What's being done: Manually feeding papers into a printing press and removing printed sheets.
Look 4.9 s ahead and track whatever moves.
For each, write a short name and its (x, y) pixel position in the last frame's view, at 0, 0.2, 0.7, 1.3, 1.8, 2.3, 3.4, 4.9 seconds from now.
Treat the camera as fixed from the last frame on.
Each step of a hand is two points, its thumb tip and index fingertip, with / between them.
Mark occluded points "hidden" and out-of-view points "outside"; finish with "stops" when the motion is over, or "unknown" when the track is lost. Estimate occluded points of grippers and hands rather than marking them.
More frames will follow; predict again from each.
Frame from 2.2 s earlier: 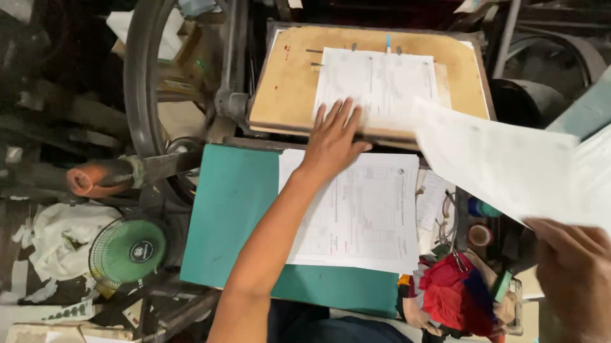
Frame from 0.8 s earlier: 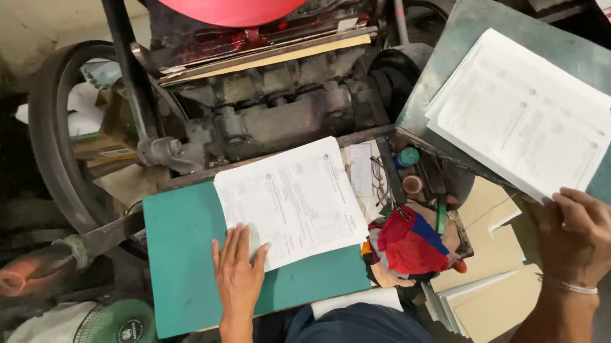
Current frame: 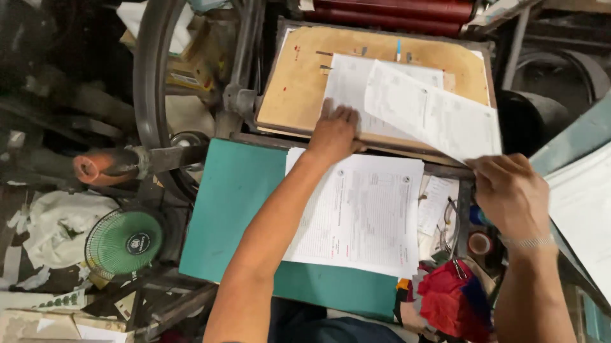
white printed form sheet: (380, 99) (364, 145) (355, 239) (355, 239) (355, 239) (355, 239) hidden hidden
white printed form sheet: (434, 114) (397, 95) hidden hidden (385, 102) (355, 181) (351, 219) hidden
white printed form sheet: hidden hidden (578, 234) (521, 199) (485, 177) (390, 91) hidden (352, 219)
white printed form sheet: hidden hidden hidden hidden hidden (573, 222) outside hidden
left hand: (362, 144)/(353, 113) (317, 172)/(325, 158) (316, 267)/(303, 242) (304, 242)/(281, 211) (374, 156)/(363, 118) (300, 216)/(310, 200) (303, 237)/(275, 207) (317, 260)/(310, 241)
right hand: (482, 168)/(473, 167) (445, 123)/(436, 122) (453, 195)/(465, 175) unknown

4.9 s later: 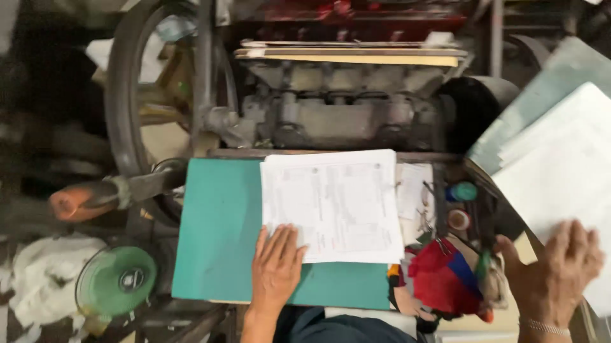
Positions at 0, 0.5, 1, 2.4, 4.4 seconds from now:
white printed form sheet: hidden hidden (340, 91) (329, 208) hidden
white printed form sheet: (563, 186) (576, 198) hidden hidden (332, 198)
left hand: (305, 249)/(295, 231) (303, 240)/(296, 222) (339, 136)/(323, 105) (304, 251)/(297, 235) (313, 241)/(312, 219)
right hand: (504, 232)/(545, 216) (574, 272)/(582, 269) unknown

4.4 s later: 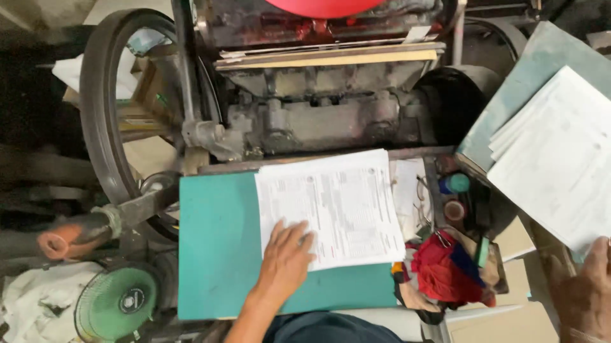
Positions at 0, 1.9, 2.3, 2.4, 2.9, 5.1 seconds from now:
press lever with orange handle: (74, 236) hidden (59, 181) (61, 209) (51, 230) (51, 230)
white printed form sheet: (560, 167) hidden (522, 181) (500, 176) (330, 112) (325, 132)

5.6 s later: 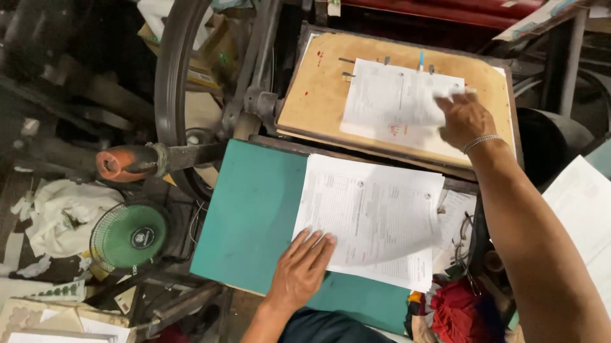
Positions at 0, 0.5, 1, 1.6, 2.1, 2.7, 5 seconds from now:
press lever with orange handle: (125, 163) (130, 123) (196, 19) (168, 89) (140, 155) stops
white printed form sheet: (368, 221) (381, 236) (381, 236) (381, 236) (381, 236) (381, 236) hidden
white printed form sheet: (403, 103) hidden hidden (380, 211) stops
white printed form sheet: (584, 214) (584, 214) (584, 214) (584, 214) (584, 214) outside hidden
left hand: (325, 260)/(333, 239) (98, 107)/(103, 112) (233, 18)/outside (202, 108)/(156, 69) (196, 271)/(170, 267) (357, 248)/(355, 224) (334, 233)/(310, 190)

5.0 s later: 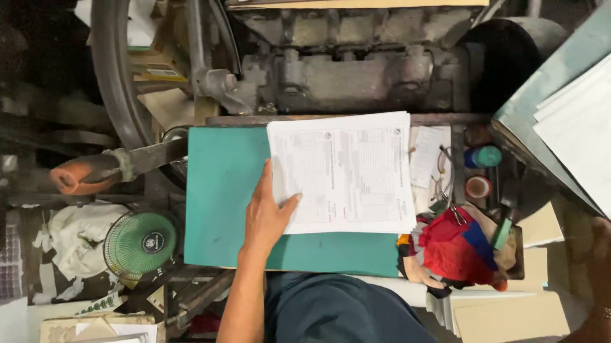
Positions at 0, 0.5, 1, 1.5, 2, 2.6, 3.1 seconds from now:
white printed form sheet: hidden hidden (359, 41) (333, 141) (337, 174) stops
white printed form sheet: (582, 138) (473, 90) (399, 57) (344, 33) hidden hidden (348, 37)
left hand: (298, 197)/(263, 161) (284, 163)/(260, 137) (350, 88)/(331, 50) (284, 195)/(287, 175) (301, 203)/(289, 182) (309, 199)/(300, 178) (349, 94)/(331, 57)

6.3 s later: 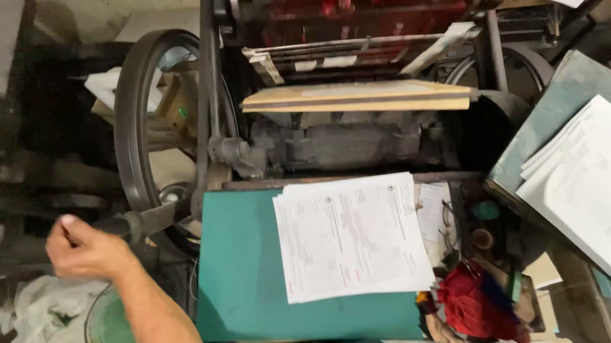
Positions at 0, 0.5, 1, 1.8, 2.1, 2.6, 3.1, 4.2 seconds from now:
press lever with orange handle: (91, 233) (139, 83) (97, 186) (103, 237) stops
white printed form sheet: hidden hidden hidden (351, 114) (361, 102) hidden hidden (352, 226)
white printed form sheet: hidden hidden hidden (569, 190) (569, 190) (594, 193) (545, 189) (359, 103)
left hand: (79, 223)/(62, 218) (150, 71)/(133, 53) (103, 164)/(84, 163) (227, 299)/(208, 289) (302, 252)/(265, 226) (314, 245)/(283, 212) (323, 192)/(314, 173) (331, 272)/(318, 252)

